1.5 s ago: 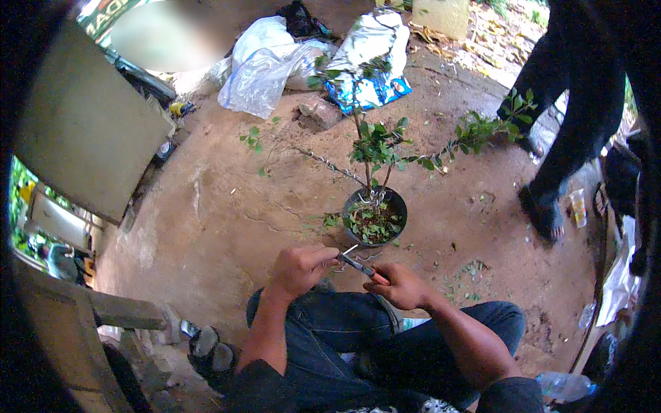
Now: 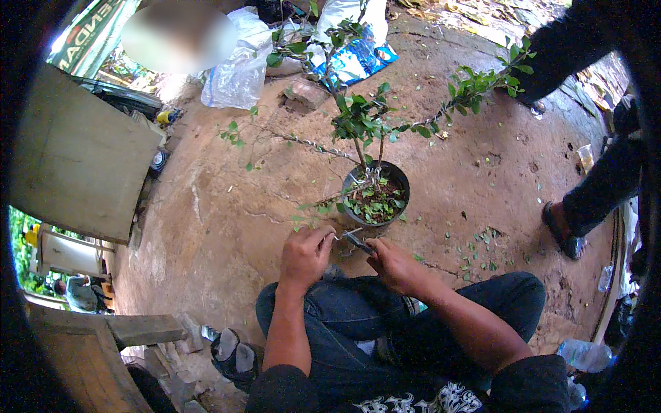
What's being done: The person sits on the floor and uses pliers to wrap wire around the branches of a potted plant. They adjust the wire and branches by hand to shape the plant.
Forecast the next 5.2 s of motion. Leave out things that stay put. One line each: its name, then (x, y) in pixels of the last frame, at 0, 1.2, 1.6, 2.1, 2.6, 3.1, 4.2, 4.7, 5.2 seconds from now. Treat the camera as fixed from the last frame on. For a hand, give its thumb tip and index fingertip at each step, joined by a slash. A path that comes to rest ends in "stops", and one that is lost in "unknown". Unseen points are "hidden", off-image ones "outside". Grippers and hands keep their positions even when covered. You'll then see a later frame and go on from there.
pliers with orange handles: (362, 246) (362, 254) (361, 250) (359, 254) (365, 245) (367, 239) (428, 201) (410, 209) (384, 227)
bent piece of silver wire: (340, 236) (341, 242) (340, 242) (345, 242) (345, 241) (348, 234) (378, 220) (363, 232) (349, 242)
small plant in black pot: (371, 162) (371, 162) (371, 162) (371, 162) (371, 162) (371, 162) (379, 157) (336, 170) (269, 212)
left hand: (331, 236)/(330, 230) (332, 230)/(322, 244) (331, 227)/(322, 241) (334, 227)/(326, 241) (339, 226)/(331, 242) (342, 217)/(335, 232) (367, 205)/(356, 205) (337, 210)/(338, 205) (290, 247)/(287, 237)
right hand: (370, 258)/(367, 243) (369, 265)/(368, 251) (369, 262)/(365, 245) (366, 265)/(365, 249) (380, 252)/(381, 240) (384, 245)/(377, 230) (433, 213)/(434, 212) (414, 219)/(417, 223) (384, 244)/(384, 244)

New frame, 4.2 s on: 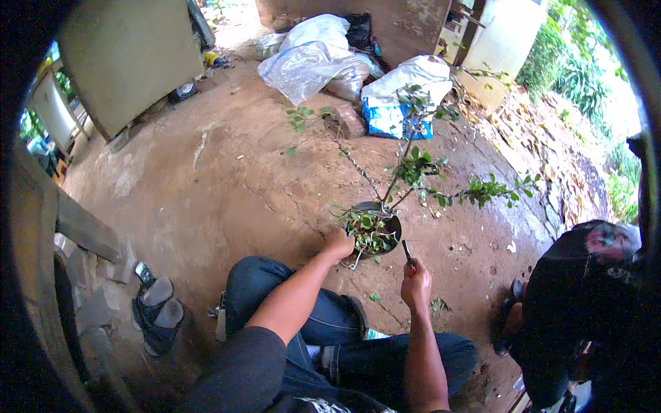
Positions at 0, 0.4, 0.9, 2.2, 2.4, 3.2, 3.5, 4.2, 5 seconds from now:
pliers with orange handles: (408, 255) (394, 253) (370, 257) (320, 257) (327, 255) (314, 245) (311, 260) (301, 249) (301, 250)
bent piece of silver wire: (362, 251) (347, 254) (335, 256) (271, 265) (280, 266) (256, 254) (278, 254) (273, 241) (280, 244)
small plant in black pot: (386, 204) (351, 195) (278, 196) stops
left hand: (353, 237)/(341, 232) (328, 228)/(328, 224) (269, 236)/(269, 227) (252, 311)/(230, 302) (241, 311)/(226, 305) (214, 244)/(216, 241) (286, 254)/(287, 255) (272, 240)/(273, 243) (280, 251)/(280, 244)
right hand: (408, 265)/(408, 265) (393, 262)/(393, 267) (364, 270)/(362, 271) (308, 274)/(309, 275) (317, 270)/(319, 271) (325, 261)/(328, 257) (318, 268)/(323, 266) (308, 262)/(309, 259) (305, 263)/(310, 262)

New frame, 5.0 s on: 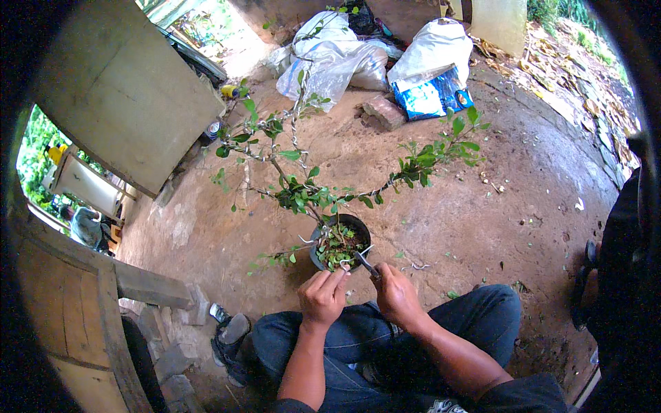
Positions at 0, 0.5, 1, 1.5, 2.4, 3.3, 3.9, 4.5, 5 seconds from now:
pliers with orange handles: (368, 266) (367, 270) (368, 267) (368, 267) (366, 269) (376, 265) (382, 248) (374, 247) (379, 239)
bent piece of silver wire: (345, 266) (346, 267) (344, 267) (347, 263) (341, 269) (351, 266) (354, 254) stops
left hand: (346, 274)/(344, 268) (344, 264)/(344, 263) (343, 266)/(344, 264) (347, 265)/(345, 264) (346, 266)/(343, 268) (351, 263)/(348, 267) (350, 259)/(350, 263) (347, 261)/(350, 265) (347, 258)/(355, 260)
right hand: (374, 279)/(379, 276) (374, 278)/(378, 271) (374, 277)/(376, 271) (373, 276)/(379, 273) (372, 280)/(375, 273) (379, 272)/(386, 274) (391, 251)/(396, 248) (387, 248)/(388, 243) (395, 240)/(395, 234)

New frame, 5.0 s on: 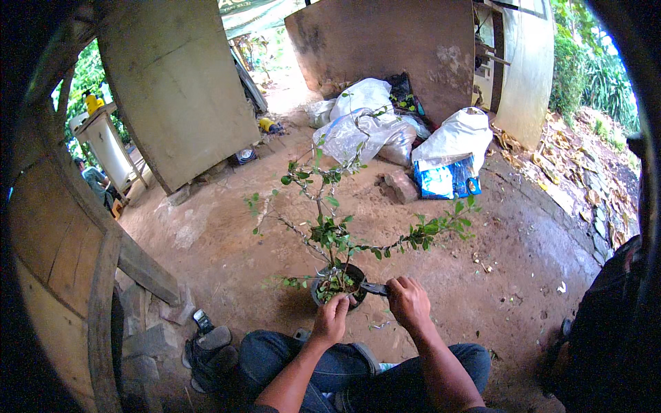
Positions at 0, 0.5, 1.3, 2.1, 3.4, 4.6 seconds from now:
pliers with orange handles: (376, 289) (379, 291) (370, 300) (361, 302) (363, 304) (368, 301)
right hand: (389, 292)/(391, 287) (392, 291)/(393, 286) (371, 311)/(371, 307) stops

